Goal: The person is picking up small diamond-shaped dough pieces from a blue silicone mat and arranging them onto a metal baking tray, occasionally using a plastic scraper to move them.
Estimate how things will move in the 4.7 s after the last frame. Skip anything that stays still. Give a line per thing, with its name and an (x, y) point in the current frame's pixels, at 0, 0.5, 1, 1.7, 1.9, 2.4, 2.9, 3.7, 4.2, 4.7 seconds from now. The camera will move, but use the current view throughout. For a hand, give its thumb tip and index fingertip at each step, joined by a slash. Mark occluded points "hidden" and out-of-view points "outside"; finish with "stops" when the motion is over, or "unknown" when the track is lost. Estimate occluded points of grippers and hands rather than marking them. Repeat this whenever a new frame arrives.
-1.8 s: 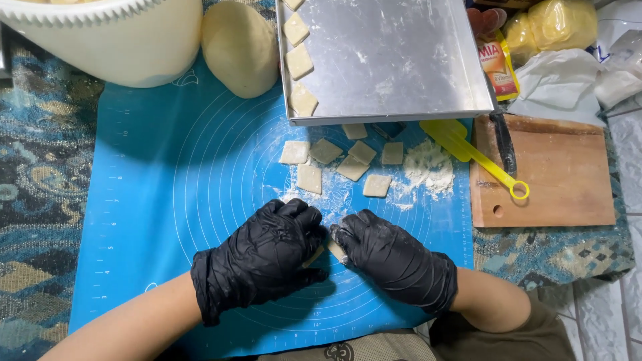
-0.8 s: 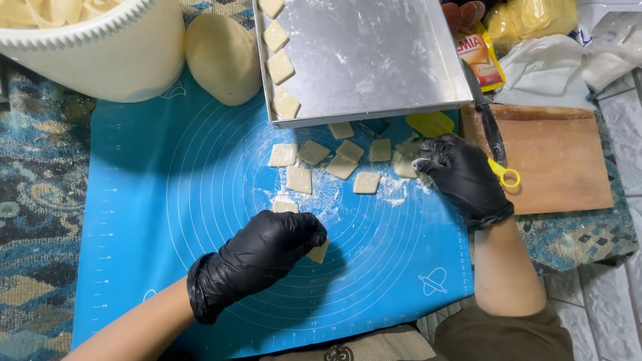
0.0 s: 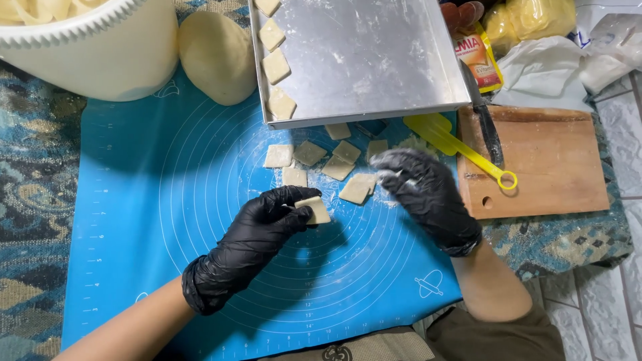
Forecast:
diamond dough piece: (313, 210) (396, 163) (406, 156) (346, 209) stops
diamond dough piece: (279, 210) (279, 210) (279, 210) (279, 210) (279, 210) (285, 212) (284, 217) (287, 205) (300, 194) (301, 185)
diamond dough piece: (337, 167) (337, 167) (337, 167) (337, 167) (337, 167) (337, 167) (337, 167) (337, 167) (340, 173) (410, 170)
diamond dough piece: (346, 152) (346, 152) (346, 152) (346, 152) (346, 152) (346, 152) (408, 171) hidden hidden hidden
diamond dough piece: (377, 150) (377, 150) (377, 150) (376, 160) (376, 166) stops
left hand: (319, 211)/(320, 189) (319, 215)/(320, 188) (297, 194)/(300, 175) (299, 229)/(302, 186) (287, 237)/(294, 198) (291, 229)/(278, 204) (289, 212)/(289, 221) (285, 209)/(299, 191) (295, 195)/(302, 184) (302, 200)/(303, 177)
right hand: (376, 173)/(381, 150) (385, 163)/(389, 149) (399, 165)/(413, 151) (369, 161)/(371, 151) (373, 172)/(370, 154) (343, 166)/(344, 139) (396, 158)/(405, 147) (333, 189)/(339, 146) (337, 179)/(338, 161) (396, 179)/(398, 161)

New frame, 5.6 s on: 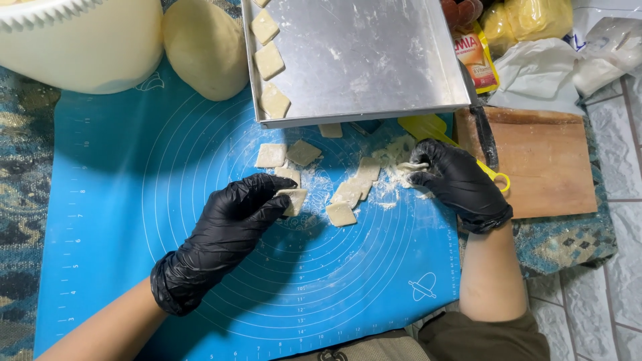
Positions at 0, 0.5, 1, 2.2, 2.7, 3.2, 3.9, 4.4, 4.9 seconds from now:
diamond dough piece: (288, 176) (288, 176) (288, 176) (288, 176) (288, 176) (288, 176) (288, 176) (292, 188) (407, 176)
diamond dough piece: (292, 201) (292, 200) (325, 214) (401, 165) hidden hidden hidden hidden hidden
diamond dough piece: (412, 166) (338, 174) stops
left hand: (288, 201)/(290, 179) (293, 208)/(293, 179) (314, 218)/(316, 196) (289, 192)/(294, 173) (296, 180)/(284, 167) (267, 174)/(262, 163) (273, 180)/(269, 163) (273, 191)/(268, 155) (264, 202)/(273, 146)
right hand: (399, 171)/(409, 143) (378, 161)/(392, 135) (322, 217)/(324, 201) (386, 157)/(401, 138) (334, 197)/(326, 170) (310, 203)/(310, 167) (292, 198)/(312, 149) (290, 184)/(300, 169) (396, 183)/(408, 157)

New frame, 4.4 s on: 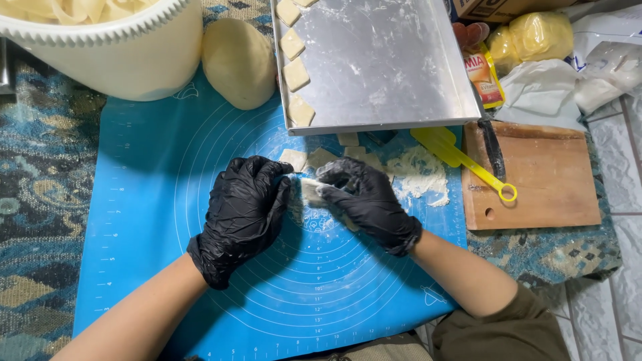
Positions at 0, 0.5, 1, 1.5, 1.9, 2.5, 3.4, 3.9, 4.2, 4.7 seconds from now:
diamond dough piece: (313, 191) (417, 185) stops
diamond dough piece: (293, 159) (298, 163) hidden hidden hidden (330, 157) (293, 173) stops
left hand: (290, 195)/(287, 161) (279, 206)/(290, 154) (314, 188)/(316, 156) (330, 165)/(321, 154) (328, 162)/(320, 159) (327, 156)/(327, 159) (403, 172)/(392, 167) (324, 183)/(321, 172) (311, 193)/(302, 172) (291, 190)/(293, 179)
right hand: (308, 188)/(316, 175) (405, 191)/(417, 167) (371, 181)/(387, 158) (402, 183)/(413, 161) (401, 181)/(404, 165) (359, 198)/(356, 165) (428, 167)/(441, 152) (431, 190)/(423, 172) (433, 183)/(441, 170) (438, 188)/(445, 159)

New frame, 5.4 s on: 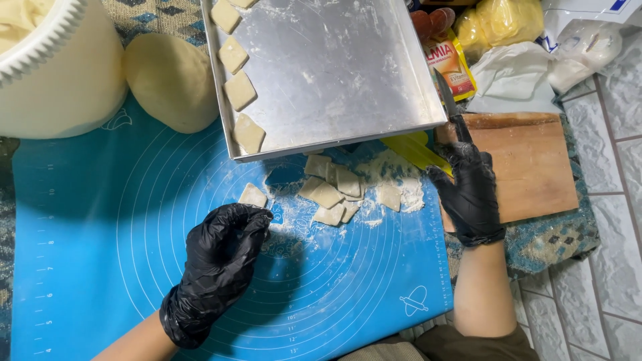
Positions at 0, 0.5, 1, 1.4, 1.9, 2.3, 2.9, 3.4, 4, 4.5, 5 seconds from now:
yellow plastic scraper: (427, 160) (430, 167) (451, 196) (440, 203) (408, 215) (385, 208) (380, 81) (320, 53) (295, 62) (295, 45) (319, 51)
metal baking tray: (320, 62) (320, 62) (320, 62) (320, 62) (320, 62) (320, 62) (320, 62) (300, 38) (302, 38) (299, 36) (304, 34)
diamond dough piece: (388, 196) (388, 196) (388, 196) (380, 201) (364, 222) (339, 208) (318, 44) (257, 17) (229, 35) stops
left hand: (260, 226)/(263, 215) (264, 228)/(269, 221) (274, 237)/(280, 228) (275, 238)/(279, 228) (280, 236)/(278, 215) (274, 236)/(274, 217) (245, 195)/(229, 156) (256, 198)/(244, 158) (264, 201)/(257, 159) (266, 205)/(264, 164) (266, 203)/(265, 165)
right hand: (435, 167)/(447, 125) (440, 179)/(440, 158) (462, 206)/(462, 185) (449, 211)/(445, 189) (410, 216)/(413, 199) (386, 209)/(386, 188) (394, 99)/(392, 69) (319, 63)/(316, 53) (300, 68)/(302, 49) (304, 51)/(309, 42) (323, 63)/(324, 44)

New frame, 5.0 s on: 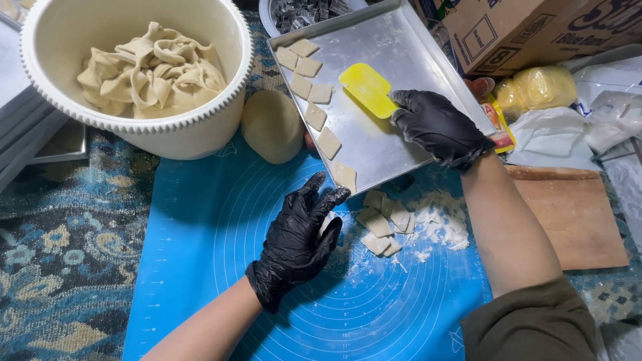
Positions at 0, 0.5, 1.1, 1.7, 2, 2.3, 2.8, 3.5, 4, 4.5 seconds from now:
yellow plastic scraper: (386, 105) (512, 162) (479, 228) (446, 231) (440, 233) (467, 217) (395, 130) (383, 141) (382, 137) (387, 119)
diamond dough piece: (399, 216) (399, 216) (399, 216) (395, 219) (397, 218) (424, 185) (353, 101) (330, 116) (330, 119) (336, 117)
right hand: (390, 115)/(389, 100) (535, 180)/(523, 162) (493, 240)/(484, 211) (458, 237)/(447, 216) (452, 241)/(439, 220) (484, 233)/(471, 204) (390, 152)/(394, 127) (396, 150)/(392, 122) (387, 152)/(400, 124) (399, 130)/(392, 115)

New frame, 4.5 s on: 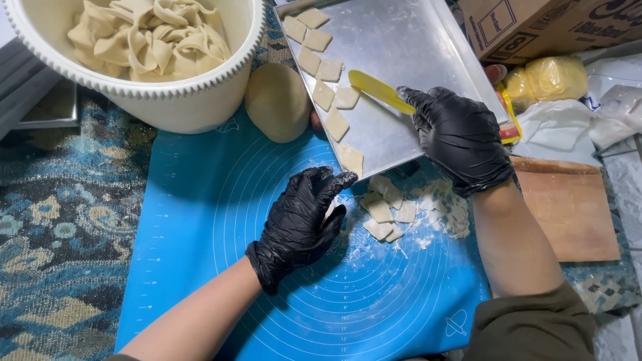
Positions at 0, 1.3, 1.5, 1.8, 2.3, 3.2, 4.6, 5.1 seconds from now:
yellow plastic scraper: (399, 101) (382, 77) (376, 78) (385, 80) (484, 129) (448, 205) (471, 208) (442, 213)
metal baking tray: (384, 70) (384, 70) (383, 70) (383, 70) (385, 68) (386, 77) (392, 82) (393, 82)
left hand: (347, 211)/(345, 171) (340, 210)/(348, 178) (355, 215)/(338, 168) (351, 214)/(337, 169) (340, 210)/(351, 178) (356, 278)/(359, 181) (354, 215)/(356, 178) (355, 217)/(358, 179)
right hand: (412, 114)/(405, 98) (404, 94)/(386, 61) (393, 95)/(380, 74) (395, 101)/(395, 82) (486, 140)/(490, 118) (458, 221)/(451, 195) (488, 212)/(480, 198) (453, 220)/(443, 200)

